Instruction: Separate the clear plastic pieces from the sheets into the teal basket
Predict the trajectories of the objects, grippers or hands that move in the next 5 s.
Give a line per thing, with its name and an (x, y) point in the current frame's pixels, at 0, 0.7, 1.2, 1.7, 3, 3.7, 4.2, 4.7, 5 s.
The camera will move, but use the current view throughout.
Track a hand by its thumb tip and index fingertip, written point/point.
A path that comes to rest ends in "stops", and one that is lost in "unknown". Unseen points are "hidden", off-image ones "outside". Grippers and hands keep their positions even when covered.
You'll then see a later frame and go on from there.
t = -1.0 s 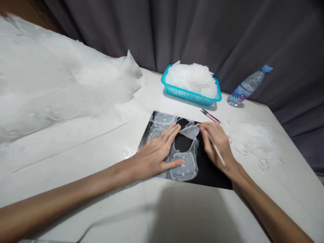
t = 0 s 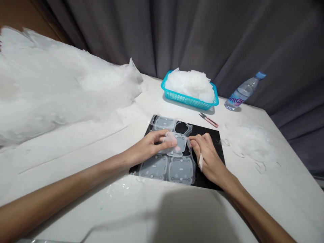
white flat stick tool: (201, 161) (193, 158) (208, 154) (197, 146) (193, 152) (203, 146) (201, 161) (204, 137) (193, 137)
clear plastic piece: (176, 144) (175, 147) (172, 151) (173, 154) (173, 155) (174, 153) (174, 153) (173, 154) (171, 152)
left hand: (179, 142)/(178, 146) (180, 143)/(181, 147) (178, 145)/(176, 152) (177, 148)/(174, 154) (177, 150)/(173, 158) (176, 147)/(174, 154) (176, 145)/(178, 150) (178, 145)/(180, 150) (179, 148)/(177, 150)
right hand: (192, 143)/(186, 145) (189, 145)/(189, 151) (193, 143)/(189, 141) (180, 144)/(181, 148) (182, 145)/(181, 152) (196, 135)/(193, 136) (186, 149)/(186, 151) (195, 143)/(197, 145) (208, 125)/(206, 128)

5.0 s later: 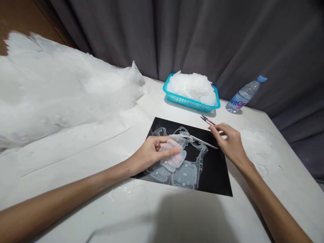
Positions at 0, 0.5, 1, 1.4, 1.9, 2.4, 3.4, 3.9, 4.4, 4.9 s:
pink thread snips: (210, 123) (212, 120) (191, 145) (188, 148) (186, 149) (185, 149) (188, 148) (217, 130) (218, 133) (219, 135)
left hand: (182, 151)/(180, 153) (180, 151)/(176, 154) (180, 149)/(177, 151) (180, 150)/(177, 152) (179, 151)/(177, 152) (180, 150)/(177, 151) (180, 149)/(177, 151) (180, 147)/(179, 149) (177, 141)/(182, 147) (180, 150)/(184, 151)
right hand: (211, 128)/(209, 131) (216, 123)/(213, 124) (195, 148)/(188, 153) (192, 152)/(182, 146) (191, 153)/(181, 145) (190, 153)/(180, 146) (192, 150)/(182, 144) (217, 131)/(214, 127) (212, 133)/(208, 129) (189, 153)/(187, 154)

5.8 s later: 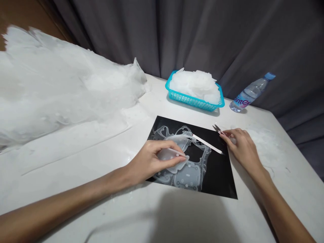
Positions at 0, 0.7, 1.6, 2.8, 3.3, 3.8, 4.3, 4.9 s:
pink thread snips: (222, 133) (203, 152) (195, 156) (196, 156) (198, 154) (202, 156) (225, 131) (229, 130)
left hand: (184, 159)/(184, 160) (182, 159)/(183, 159) (177, 158)/(183, 158) (177, 159)/(182, 159) (178, 158)/(182, 158) (181, 160)/(182, 161) stops
right hand: (223, 133)/(223, 134) (204, 154)/(195, 152) (199, 158)/(188, 152) (199, 157)/(188, 154) (201, 154)/(190, 151) (186, 158)/(186, 161) (218, 132)/(218, 140) (227, 129)/(227, 130)

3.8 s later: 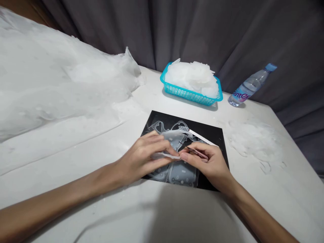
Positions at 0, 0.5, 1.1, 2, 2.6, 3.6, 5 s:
pink thread snips: (196, 153) (222, 126) (226, 125) (220, 128) stops
left hand: (175, 157)/(176, 158) (174, 159)/(181, 159) (176, 158)/(178, 161) (172, 159)/(176, 157) (171, 164)/(182, 162) (175, 165)/(181, 161) (171, 161)/(180, 159)
right hand: (180, 155)/(181, 158) (215, 127)/(215, 136) (225, 125)/(224, 125) (218, 125)/(217, 123) (209, 137)/(204, 134) (185, 162)/(186, 162) (184, 162)/(188, 163)

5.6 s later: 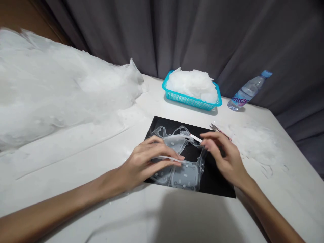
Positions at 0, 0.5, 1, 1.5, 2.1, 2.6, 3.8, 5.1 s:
white flat stick tool: (198, 140) (198, 140) (198, 140) (198, 140) (198, 140) (198, 140) (198, 140) (214, 158)
clear plastic piece: (168, 159) (172, 161) (174, 158) (176, 157) (178, 154) (179, 155) (213, 76) hidden
left hand: (174, 163)/(181, 162) (170, 163)/(178, 163) (178, 162)/(179, 160) (181, 153)/(182, 156) (161, 125)/(185, 144) (158, 123)/(184, 141) (164, 159)/(173, 137) (169, 164)/(177, 146)
right hand: (208, 142)/(203, 137) (188, 168)/(186, 169) (191, 163)/(189, 163) (209, 140)/(206, 152) (201, 143)/(196, 147) (188, 152)/(188, 144) (219, 73)/(216, 81) (187, 157)/(184, 160)

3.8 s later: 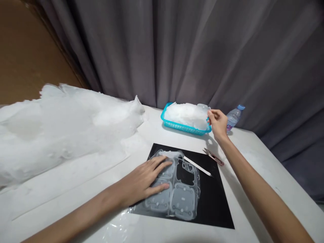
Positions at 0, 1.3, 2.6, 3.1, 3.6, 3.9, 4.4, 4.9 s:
white flat stick tool: (197, 166) (209, 184) (193, 197) (196, 196) (193, 210) (192, 200) (216, 154) (211, 175)
clear molded plastic sheet: (173, 185) (178, 183) (178, 184) (178, 184) (177, 181) (178, 182) (178, 174) (174, 180)
clear plastic piece: (166, 172) (166, 172) (166, 172) (166, 172) (166, 172) (162, 179) (159, 178) (163, 173)
left hand: (167, 186)/(174, 163) (171, 191)/(178, 172) (172, 196)/(177, 173) (172, 195)/(177, 172) (172, 189)/(174, 164) (172, 175)/(167, 178) (171, 177)/(162, 181) (171, 167)/(174, 169)
right hand: (208, 108)/(207, 113) (187, 183)/(185, 187) (174, 186)/(172, 188) (177, 187)/(175, 188) (173, 186)/(168, 175) (176, 180)/(170, 173) (196, 144)/(194, 148) (182, 172)/(174, 175)

